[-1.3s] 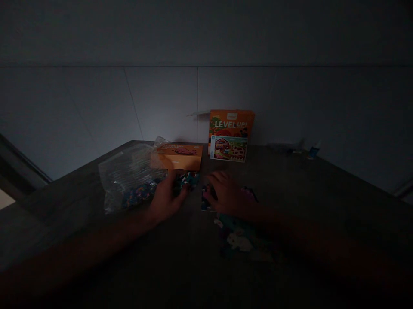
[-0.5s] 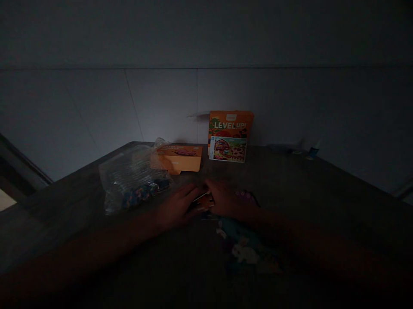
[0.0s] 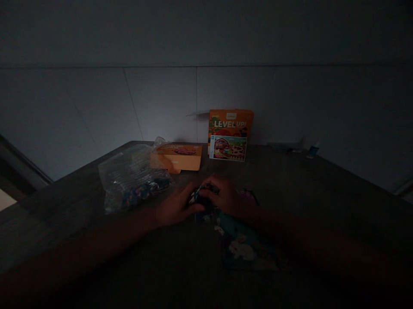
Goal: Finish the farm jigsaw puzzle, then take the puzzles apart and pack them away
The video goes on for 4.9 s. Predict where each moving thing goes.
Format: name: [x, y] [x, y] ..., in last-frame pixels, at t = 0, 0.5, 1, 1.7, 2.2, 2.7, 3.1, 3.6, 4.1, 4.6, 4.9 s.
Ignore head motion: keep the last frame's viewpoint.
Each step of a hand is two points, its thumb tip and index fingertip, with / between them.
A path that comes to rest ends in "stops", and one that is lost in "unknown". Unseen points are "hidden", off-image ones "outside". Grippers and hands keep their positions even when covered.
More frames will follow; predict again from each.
stack of colorful puzzle pieces: [201, 199] [193, 186] [195, 189] [197, 191] [194, 193] [192, 189] [193, 190] [191, 184] [190, 192] [190, 193] [195, 201]
rabbit jigsaw puzzle section: [243, 235] [243, 235] [243, 235] [215, 237] [215, 237] [217, 239] [215, 238] [216, 236] [216, 237] [219, 243] [223, 251]
left hand: [201, 200]/[204, 185] [194, 185]/[193, 183] [198, 199]/[201, 181] [194, 192]/[199, 184] [196, 205]/[202, 194] [189, 189]/[192, 182] [195, 194]/[199, 187] [190, 184]/[192, 181] [190, 191]/[195, 189] [193, 197]/[199, 191] [197, 208]/[204, 199]
right hand: [201, 190]/[201, 189] [199, 204]/[197, 174] [201, 193]/[198, 184] [200, 204]/[210, 189] [198, 198]/[198, 190] [194, 209]/[203, 193] [200, 201]/[203, 193] [194, 218]/[206, 200] [195, 214]/[205, 203] [195, 212]/[204, 207] [202, 192]/[210, 195]

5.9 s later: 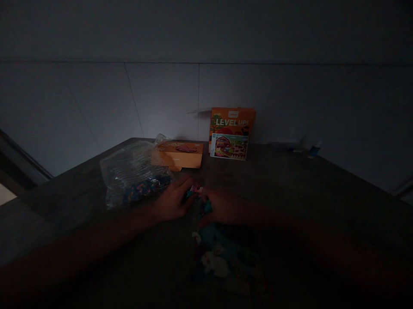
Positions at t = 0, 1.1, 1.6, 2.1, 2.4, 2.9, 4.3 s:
stack of colorful puzzle pieces: [193, 192] [189, 182] [193, 192] [195, 188] [189, 188] [188, 185] [199, 201]
rabbit jigsaw puzzle section: [226, 251] [217, 219] [216, 219] [216, 221] [216, 221] [216, 223] [225, 219]
left hand: [195, 194]/[199, 191] [191, 185]/[195, 178] [196, 194]/[204, 188] [193, 186]/[194, 179] [193, 186]/[198, 182] [194, 187]/[196, 180] [206, 206]/[204, 203]
right hand: [199, 227]/[198, 202] [199, 197]/[200, 185] [197, 198]/[205, 196] [196, 203]/[204, 191] [197, 205]/[196, 199] [198, 215]/[193, 212] [209, 184]/[210, 186]

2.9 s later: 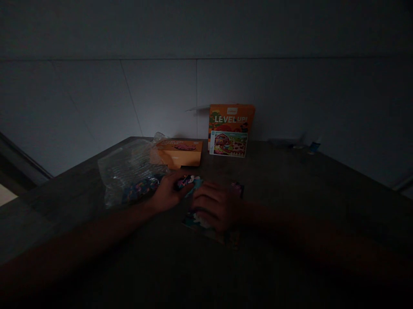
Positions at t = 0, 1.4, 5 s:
stack of colorful puzzle pieces: [187, 183] [198, 198] hidden
rabbit jigsaw puzzle section: [215, 220] [224, 216] [224, 216]
left hand: [193, 185]/[195, 177] [205, 204]/[203, 200] unknown
right hand: [197, 213]/[192, 210] [208, 182]/[209, 183] [212, 178]/[213, 182]

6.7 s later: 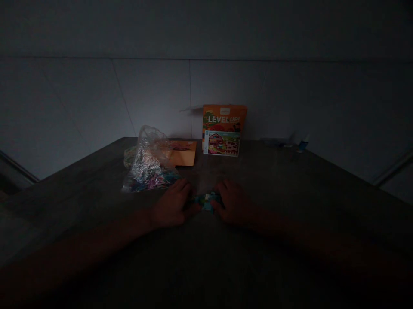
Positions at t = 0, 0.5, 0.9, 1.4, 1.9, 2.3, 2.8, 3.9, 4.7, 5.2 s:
rabbit jigsaw puzzle section: [207, 202] [205, 202] [204, 202] [203, 197] [200, 198] [200, 197] [195, 187] [211, 197] [207, 202] [201, 190]
left hand: [199, 207]/[194, 198] [202, 213]/[201, 197] [197, 200]/[198, 201] [193, 194]/[193, 197] [195, 195]/[194, 199] [194, 195]/[195, 197] [190, 188]/[189, 190] [204, 213]/[187, 201] [193, 195]/[195, 194] [191, 192]/[193, 191]
right hand: [213, 201]/[216, 193] [209, 206]/[213, 198] [211, 209]/[210, 206] [216, 199]/[212, 195] [238, 211]/[235, 200] [221, 214]/[222, 201] [210, 199]/[216, 194] [209, 204]/[214, 198] [206, 210]/[212, 202] [212, 201]/[208, 189]

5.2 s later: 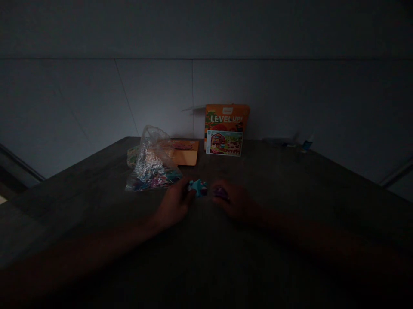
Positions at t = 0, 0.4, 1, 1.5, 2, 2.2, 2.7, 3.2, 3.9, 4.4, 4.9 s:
rabbit jigsaw puzzle section: [204, 190] [208, 200] [206, 192] [207, 194] [207, 192] [206, 192] [206, 188] [206, 194] stops
left hand: [194, 192]/[196, 190] [207, 213]/[214, 198] [199, 196]/[201, 195] [199, 197]/[210, 191] [194, 194]/[203, 186] [195, 194]/[203, 185] [195, 191]/[194, 185] [202, 203]/[207, 192] [199, 196]/[207, 194] [197, 196]/[204, 193] [196, 197]/[200, 191]
right hand: [215, 200]/[211, 189] [209, 207]/[207, 184] [213, 199]/[213, 194] [214, 196]/[210, 188] stops

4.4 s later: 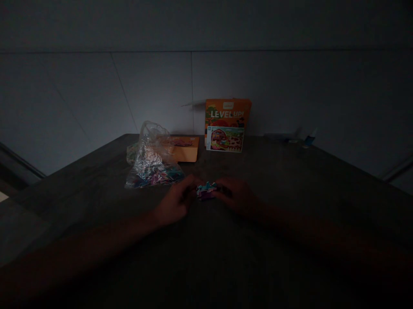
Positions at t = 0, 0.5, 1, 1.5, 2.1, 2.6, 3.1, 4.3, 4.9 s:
left hand: [197, 192]/[204, 189] [197, 193]/[200, 187] [197, 191]/[203, 187] [197, 185]/[190, 185] [199, 188]/[199, 187] [200, 189]/[207, 187] [193, 187]/[205, 187] [194, 179]/[194, 175] [197, 195]/[203, 182]
right hand: [213, 193]/[212, 189] [215, 192]/[213, 190] [216, 196]/[213, 193] [220, 190]/[219, 187] [219, 197]/[217, 194] [216, 193]/[215, 185] [215, 194]/[209, 176] [218, 197]/[217, 195] [222, 196]/[221, 195]

